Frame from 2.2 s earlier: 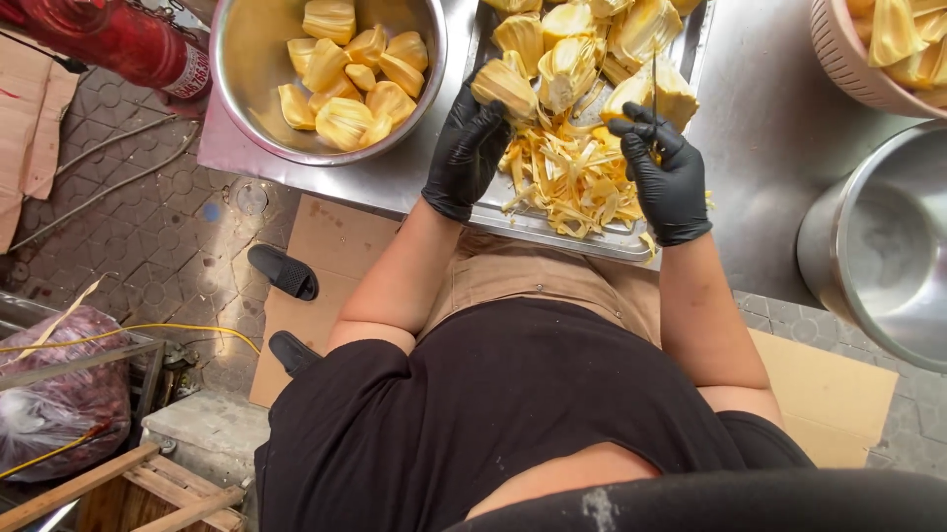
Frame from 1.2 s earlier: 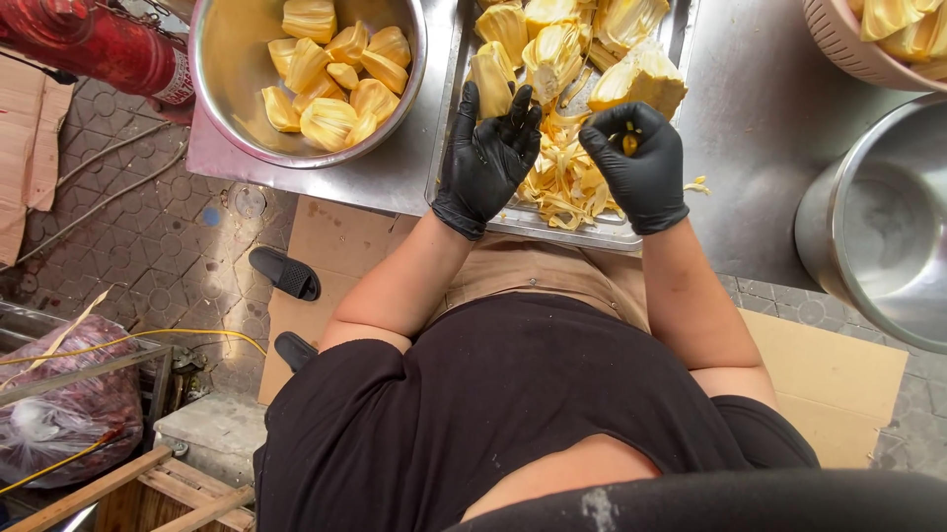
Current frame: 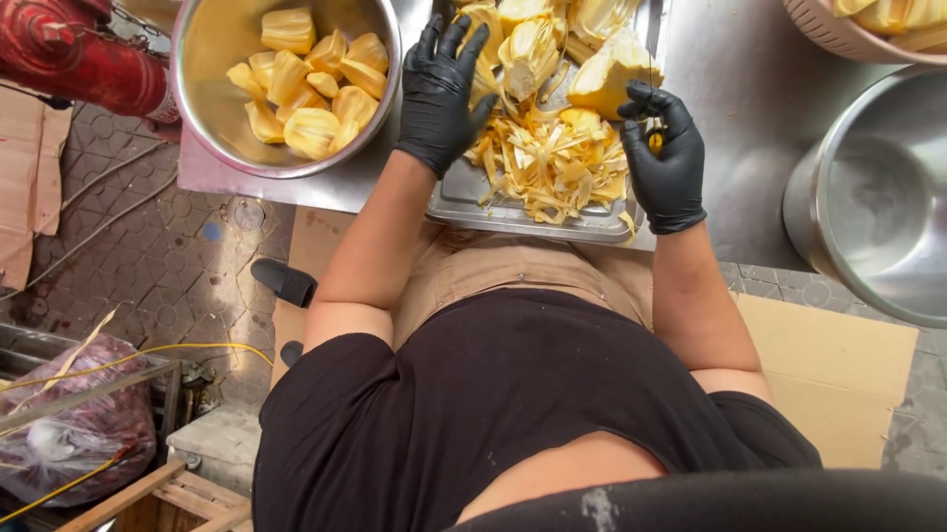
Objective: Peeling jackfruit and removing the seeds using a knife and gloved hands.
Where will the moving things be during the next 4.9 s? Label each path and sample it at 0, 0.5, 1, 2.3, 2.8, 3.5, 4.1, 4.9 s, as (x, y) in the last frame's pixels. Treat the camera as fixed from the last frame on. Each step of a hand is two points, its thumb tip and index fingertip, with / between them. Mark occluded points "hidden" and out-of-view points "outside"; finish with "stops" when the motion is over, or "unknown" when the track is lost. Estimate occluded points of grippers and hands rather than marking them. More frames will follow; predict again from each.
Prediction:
yellow-handled knife: (654, 106) (669, 130) (662, 134) (567, 96) (571, 89) (569, 82) (626, 76) (745, 70)
large jackfruit pod: hidden hidden hidden (550, 84) (553, 87) (529, 88) (553, 105) (529, 158)
fibrous jackfruit offcut: hidden hidden hidden hidden hidden (578, 79) (620, 76) (755, 25)
left hand: (495, 91)/(486, 28) outside outside (544, 87)/(566, 82) (527, 77)/(547, 64) (521, 82)/(542, 64) (537, 113)/(566, 90) (529, 199)/(556, 139)
right hand: (625, 122)/(632, 97) (642, 154)/(639, 105) (648, 156)/(644, 114) (573, 122)/(625, 51) (580, 120)/(613, 51) (580, 111)/(593, 52) (637, 94)/(628, 58) (767, 56)/(772, 12)

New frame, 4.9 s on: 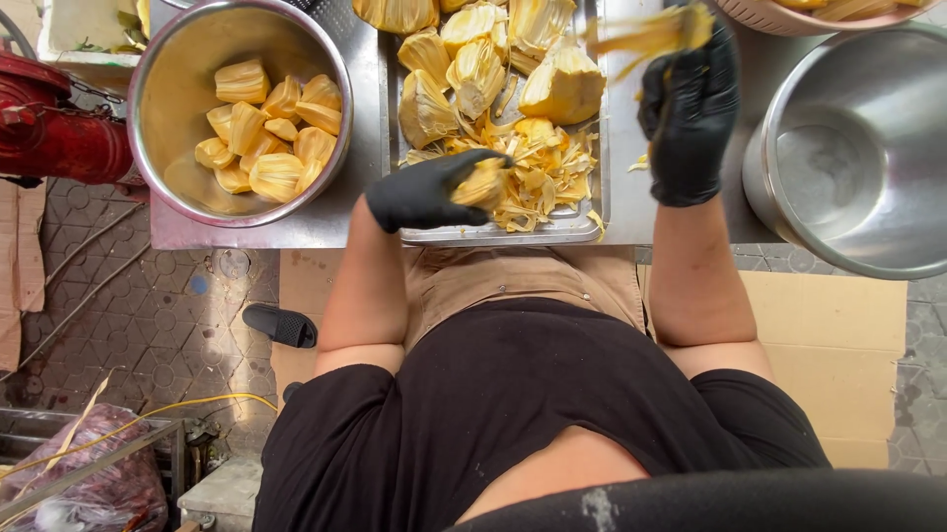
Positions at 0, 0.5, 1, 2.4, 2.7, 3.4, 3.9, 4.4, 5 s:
yellow-handled knife: (663, 74) (576, 116) (534, 144) (559, 121) (587, 138) (552, 153) (554, 191) (523, 202) (508, 182)
large jackfruit pod: (479, 183) (439, 180) (398, 176) (398, 176) (406, 172) (422, 163) (439, 154) (478, 155) (482, 163)
fibrous jackfruit offcut: (663, 33) (553, 114) (527, 135) hidden hidden hidden hidden hidden hidden
left hand: (489, 221)/(506, 160) (515, 170)/(485, 143) (510, 150)/(499, 131) (411, 67)/(416, 21) (449, 163)/(425, 88) (434, 187)/(413, 140) (474, 192)/(451, 101) (510, 182)/(491, 122) (511, 189)/(492, 132)
right hand: (679, 58)/(676, 18) (590, 105)/(554, 109) (545, 146)/(522, 136) (568, 143)/(552, 96) (591, 150)/(574, 108) (565, 174)/(548, 131) (557, 192)/(532, 149) (538, 219)/(528, 167) (521, 194)/(520, 137)

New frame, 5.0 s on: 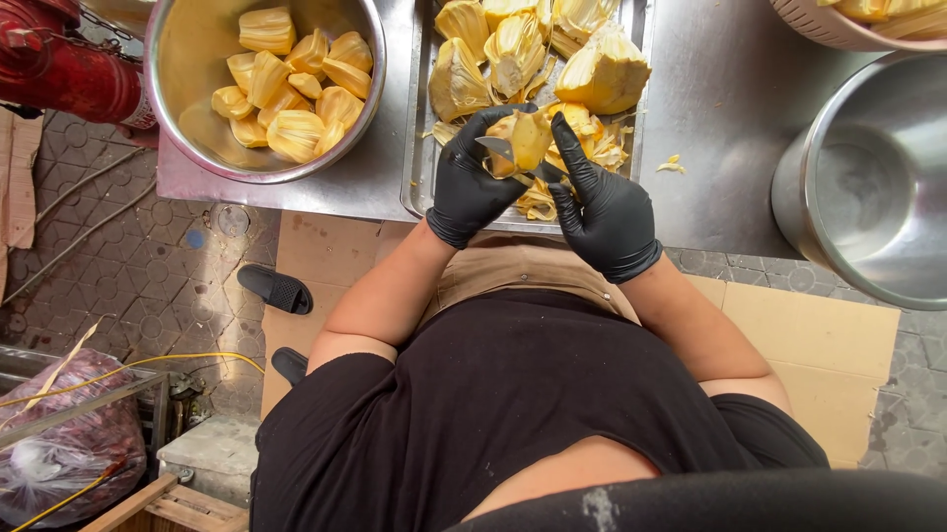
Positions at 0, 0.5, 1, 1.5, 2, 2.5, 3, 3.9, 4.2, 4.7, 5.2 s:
yellow-handled knife: (536, 166) (529, 140) (530, 147) (565, 139) (678, 106) (562, 158) (520, 163) (596, 133) (568, 114) (576, 127) (566, 120)
large jackfruit pod: (519, 142) (523, 155) (521, 169) (520, 148) (463, 107) (499, 145) (515, 147) (482, 139) (489, 138) (490, 125) (512, 138)
left hand: (535, 173)/(523, 111) (537, 180)/(524, 126) (528, 195)/(520, 146) (529, 186)/(532, 109) (427, 111)/(482, 92) (525, 177)/(508, 99) (536, 185)/(519, 117) (512, 178)/(500, 100) (517, 176)/(506, 100) (515, 159)/(501, 92) (530, 171)/(519, 109)
right hand: (547, 180)/(556, 119) (552, 170)/(555, 105) (545, 172)/(531, 128) (581, 157)/(565, 164) (691, 100)/(667, 102) (576, 173)/(585, 113) (538, 182)/(550, 116) (592, 133)/(598, 75) (585, 144)/(575, 102) (566, 161)/(555, 105) (540, 148)/(539, 146)

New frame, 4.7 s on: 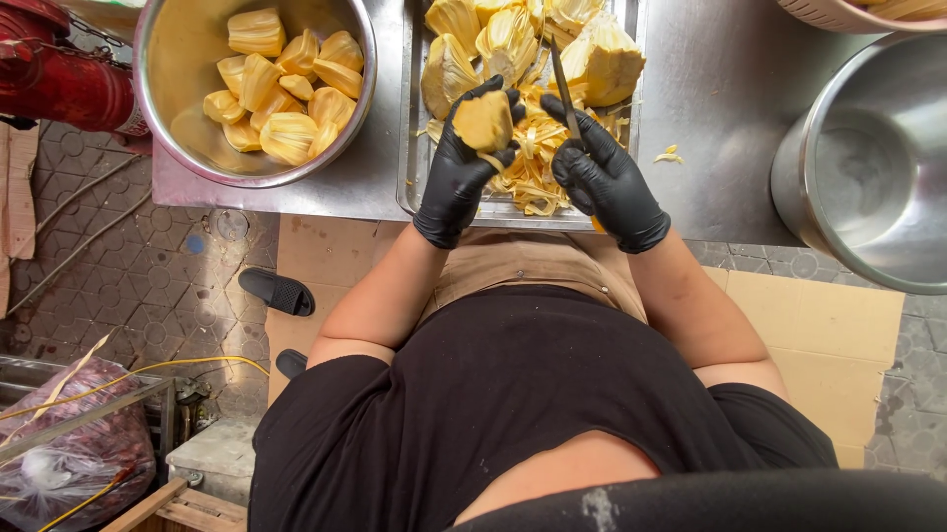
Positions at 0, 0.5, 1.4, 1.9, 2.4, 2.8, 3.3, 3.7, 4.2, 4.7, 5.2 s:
yellow-handled knife: (571, 121) (562, 115) (570, 105) (539, 135) (609, 125) (625, 112) (590, 113) (633, 116) (638, 103) (622, 112) (545, 157)
large jackfruit pod: (484, 121) (506, 135) (476, 117) (489, 133) (500, 138) (502, 126) (526, 135) (625, 88) (589, 111) (506, 115) (515, 106)
left hand: (511, 156)/(495, 88) (527, 167)/(514, 105) (431, 100)/(491, 85) (473, 120)/(488, 93) (524, 154)/(498, 96) (477, 126)/(497, 70) (497, 137)/(505, 92) (470, 144)/(462, 137) (499, 145)/(496, 107) (473, 110)/(529, 117) (484, 111)/(526, 119)
right hand: (563, 157)/(550, 100) (536, 143)/(535, 142) (551, 140)/(566, 138) (515, 158)/(524, 132) (557, 143)/(565, 132) (589, 129)/(595, 109) (538, 145)/(550, 103) (649, 80)/(599, 93) (629, 96)/(591, 99) (565, 135)/(572, 91) (529, 156)/(528, 119)

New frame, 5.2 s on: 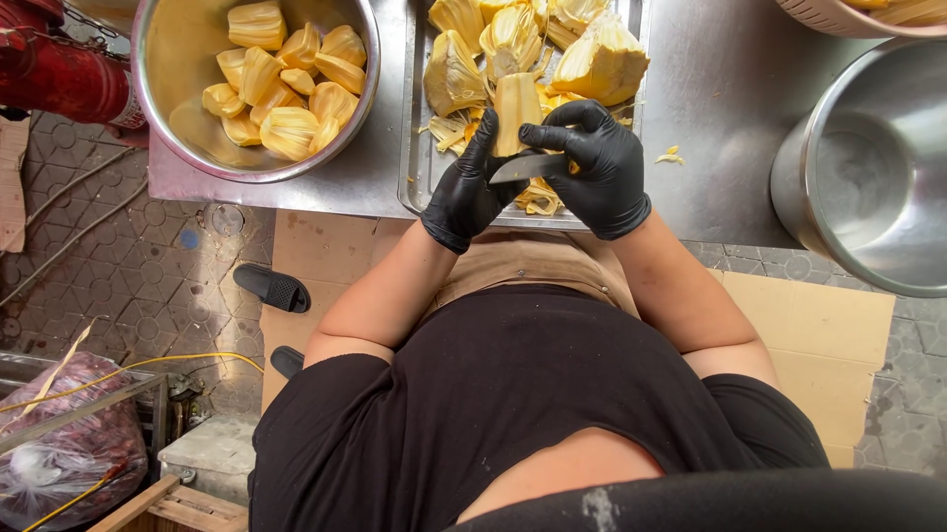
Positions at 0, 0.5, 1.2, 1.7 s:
yellow-handled knife: (545, 166) (686, 68) (531, 157) (521, 138)
large jackfruit pod: (515, 112) (501, 109) (508, 118) (504, 129)
right hand: (528, 164)/(529, 127) (621, 89)/(632, 85) (541, 149)/(522, 129) (530, 141)/(519, 127)

